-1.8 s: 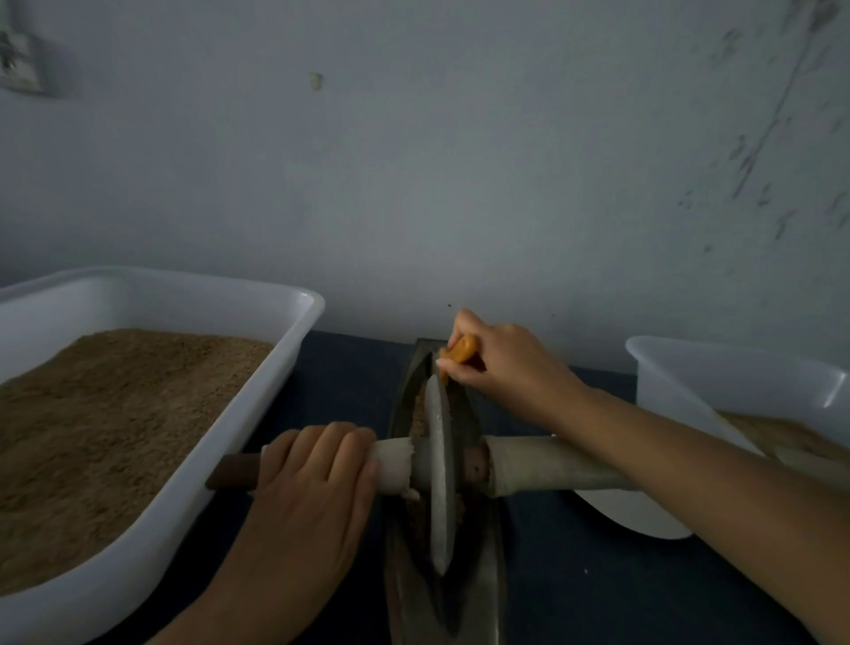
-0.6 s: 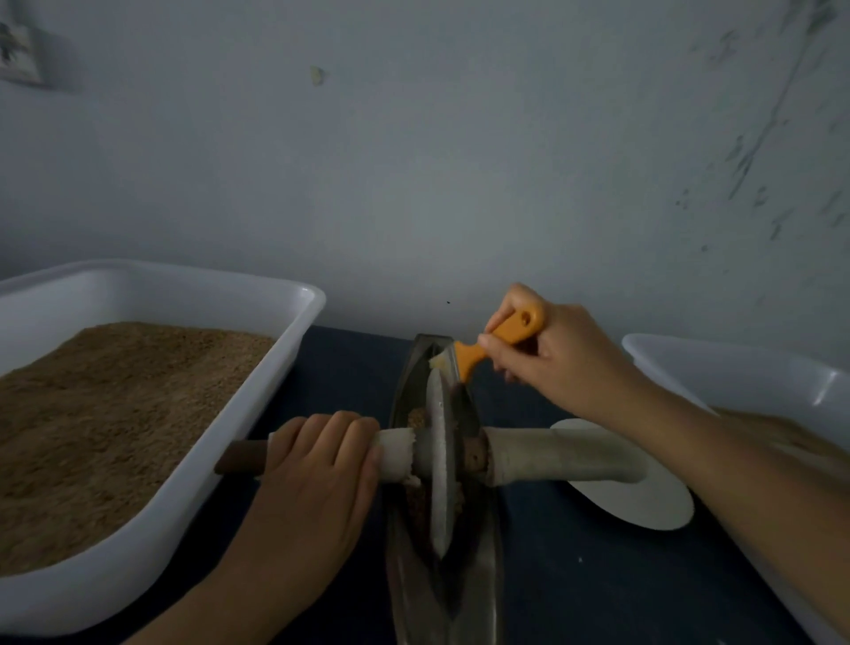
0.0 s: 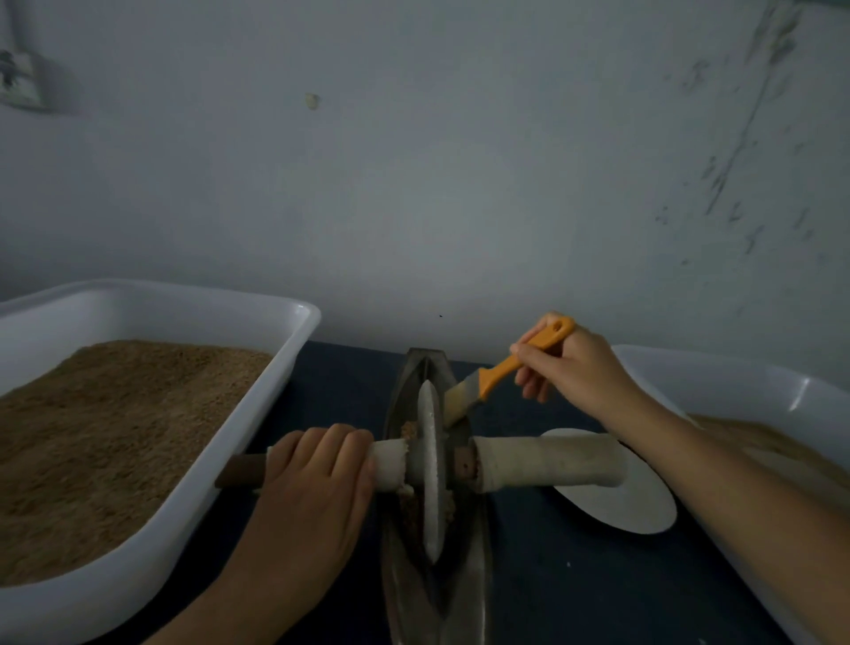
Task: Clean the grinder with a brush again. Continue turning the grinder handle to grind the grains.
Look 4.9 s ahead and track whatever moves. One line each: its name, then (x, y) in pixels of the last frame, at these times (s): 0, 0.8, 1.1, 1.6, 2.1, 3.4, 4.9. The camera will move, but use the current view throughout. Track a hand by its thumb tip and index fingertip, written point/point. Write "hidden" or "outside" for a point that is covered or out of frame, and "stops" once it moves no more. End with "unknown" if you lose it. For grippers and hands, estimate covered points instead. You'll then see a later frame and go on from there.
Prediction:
orange-handled brush: (498, 372) (633, 529) (642, 544) (633, 515) stops
metal grinding wheel with wooden axle handle: (432, 464) (426, 455) (427, 455) (440, 452) (436, 401) (437, 410) (444, 463)
left hand: (370, 446)/(379, 451) (371, 439)/(372, 448) (368, 440)/(373, 450) (387, 431)/(381, 437) (389, 400)/(403, 346) (400, 387)/(394, 377) (395, 426)/(375, 456)
right hand: (514, 342)/(522, 353) (654, 629)/(595, 539) (641, 562)/(603, 492) (503, 440)/(489, 432) (482, 390)/(478, 377) (486, 418)/(488, 414) (489, 426)/(503, 476)

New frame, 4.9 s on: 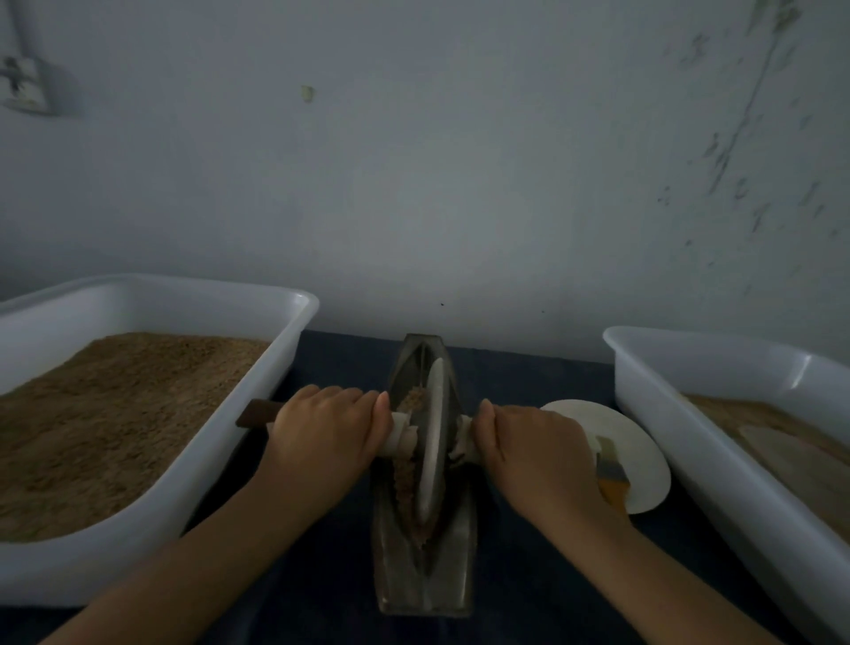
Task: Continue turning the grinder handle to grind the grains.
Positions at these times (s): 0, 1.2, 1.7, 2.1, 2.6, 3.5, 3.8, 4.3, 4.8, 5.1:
metal grinding wheel with wooden axle handle: (434, 439) (434, 440) (430, 385) (429, 414) (430, 426) (429, 442) (429, 417) (426, 389) (430, 441) (428, 404)
left hand: (385, 403)/(368, 433) (361, 451)/(370, 390) (329, 406)/(350, 352) (366, 411)/(387, 355) (314, 452)/(340, 382) (334, 464)/(342, 424) (311, 457)/(338, 384) (340, 409)/(351, 360) (373, 390)/(332, 411) (318, 423)/(339, 374)
right hand: (478, 403)/(493, 451) (484, 405)/(498, 436) (474, 353)/(488, 393) (478, 383)/(498, 429) (481, 385)/(501, 438) (486, 405)/(502, 452) (485, 381)/(506, 431) (478, 363)/(492, 405) (487, 404)/(505, 452) (481, 377)/(496, 424)

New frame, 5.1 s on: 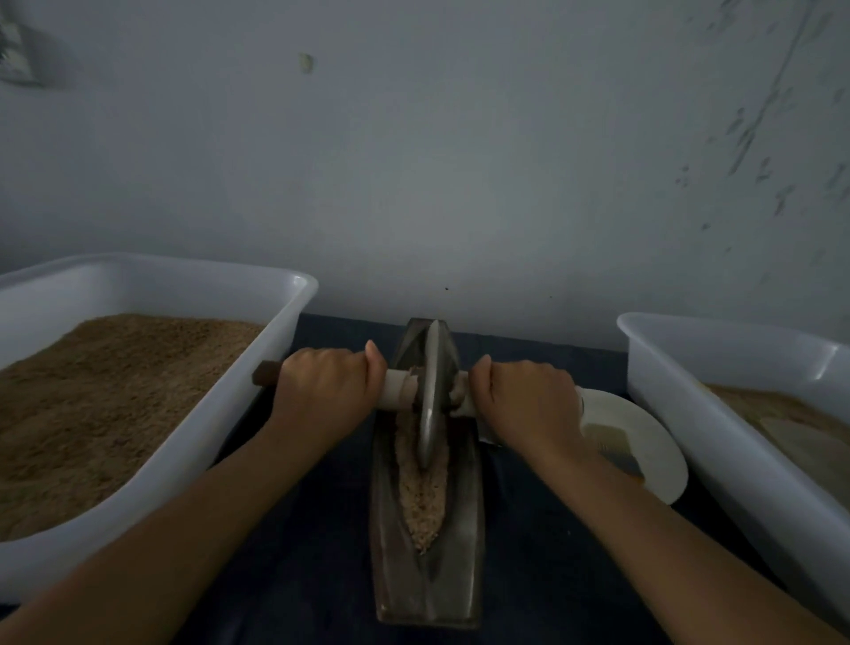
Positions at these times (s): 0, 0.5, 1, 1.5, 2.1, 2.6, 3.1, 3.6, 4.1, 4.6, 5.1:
metal grinding wheel with wooden axle handle: (432, 392) (432, 382) (433, 424) (436, 366) (438, 431) (438, 371) (434, 420) (433, 386) (431, 402) (433, 409) (433, 378)
left hand: (316, 411)/(337, 359) (363, 367)/(371, 323) (338, 410)/(339, 394) (356, 364)/(369, 310) (364, 422)/(387, 354) (359, 356)/(375, 302) (359, 406)/(372, 354) (349, 379)/(359, 336) (358, 394)/(353, 391) (323, 419)/(351, 351) (371, 365)/(380, 314)
right hand: (489, 364)/(504, 414) (483, 351)/(498, 399) (491, 382)/(508, 438) (486, 334)/(499, 382) (494, 391)/(511, 442) (491, 348)/(503, 391) (489, 383)/(508, 434) (487, 356)/(503, 405) (487, 366)/(505, 417) (489, 370)/(510, 426) (486, 349)/(502, 396)

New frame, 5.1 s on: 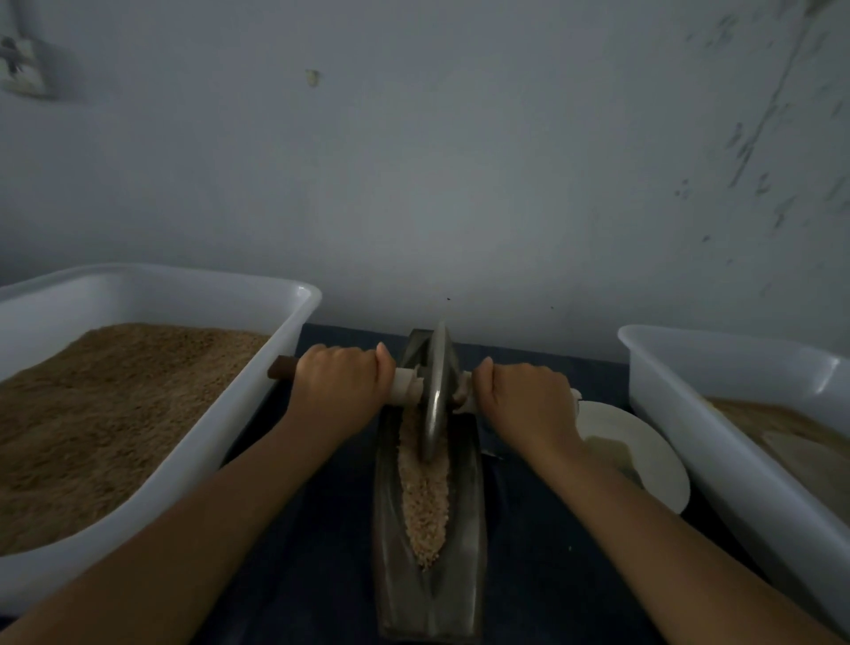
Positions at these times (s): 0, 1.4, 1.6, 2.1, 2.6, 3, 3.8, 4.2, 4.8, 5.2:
metal grinding wheel with wooden axle handle: (436, 390) (433, 413) (436, 440) (435, 393) (434, 413) (433, 439) (432, 411) (427, 435) (432, 392) (440, 446)
left hand: (374, 376)/(384, 325) (356, 403)/(351, 406) (363, 428)/(350, 437) (326, 413)/(345, 360) (338, 433)/(342, 391) (303, 476)/(331, 399) (366, 383)/(348, 404) (312, 454)/(341, 385) (330, 404)/(350, 356) (362, 443)/(336, 435)
right hand: (489, 361)/(504, 409) (491, 377)/(510, 433) (497, 401)/(506, 453) (491, 365)/(507, 415) (493, 376)/(507, 431) (492, 395)/(519, 457) (484, 377)/(508, 428) (487, 387)/(512, 451) (488, 359)/(502, 409) (495, 409)/(518, 460)

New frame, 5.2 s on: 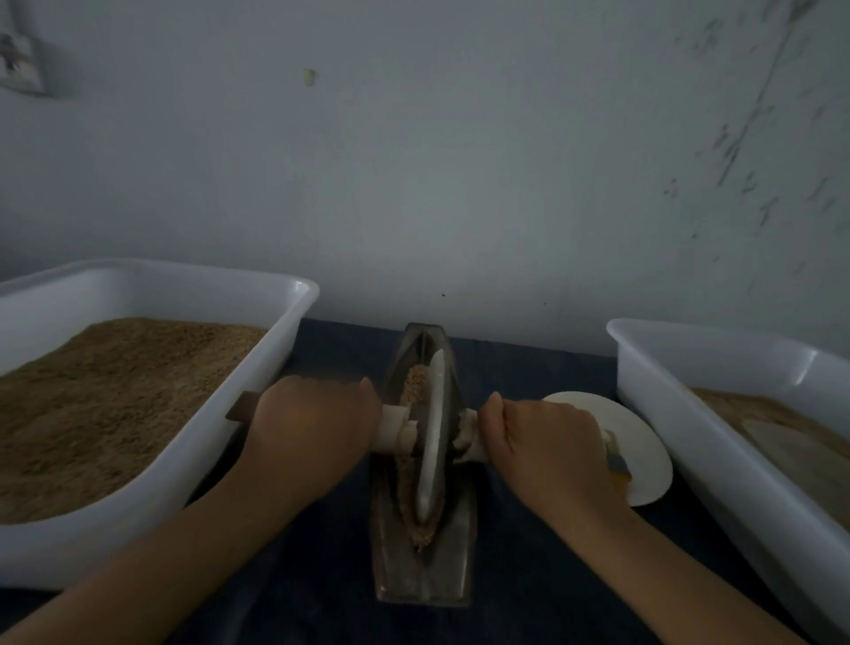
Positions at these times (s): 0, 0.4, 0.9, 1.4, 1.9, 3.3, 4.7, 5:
metal grinding wheel with wooden axle handle: (433, 432) (427, 394) (427, 386) (430, 424) (431, 369) (432, 402) (429, 426) (429, 419)
left hand: (359, 430)/(333, 422) (322, 400)/(340, 360) (369, 379)/(373, 332) (302, 464)/(329, 389) (356, 366)/(369, 315) (360, 388)/(383, 336) (315, 468)/(334, 402) (341, 421)/(365, 349)
right hand: (486, 397)/(507, 444) (481, 361)/(498, 409) (480, 359)/(495, 403) (484, 389)/(503, 436) (480, 347)/(494, 383) (473, 364)/(494, 413) (478, 384)/(501, 440) (475, 377)/(502, 434)

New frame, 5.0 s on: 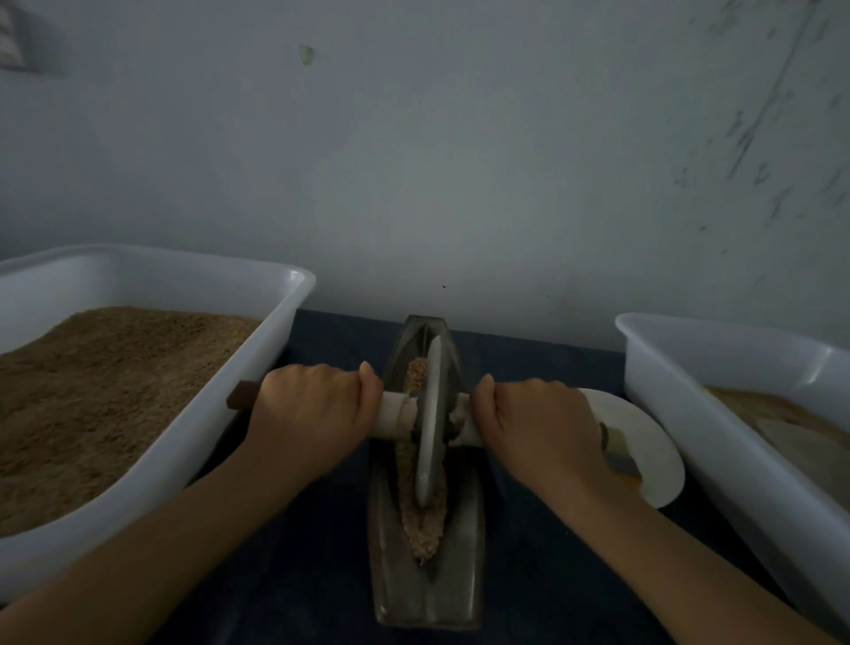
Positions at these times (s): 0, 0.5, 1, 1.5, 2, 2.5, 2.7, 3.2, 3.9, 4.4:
metal grinding wheel with wooden axle handle: (432, 418) (432, 376) (437, 430) (432, 373) (434, 425) (431, 391) (433, 373) (438, 430) (433, 370) (435, 433)
left hand: (338, 419)/(364, 343) (334, 383)/(349, 329) (358, 417)/(388, 354) (324, 387)/(343, 342) (301, 466)/(332, 392) (313, 403)/(337, 354) (328, 379)/(344, 335) (333, 447)/(347, 378) (353, 360)/(365, 311) (356, 418)/(373, 354)
right hand: (481, 374)/(509, 435) (480, 346)/(490, 381) (492, 391)/(507, 439) (479, 335)/(494, 382) (486, 383)/(508, 438) (481, 352)/(501, 402) (484, 340)/(484, 363) (493, 387)/(512, 444) (486, 341)/(488, 368) (490, 393)/(512, 448)

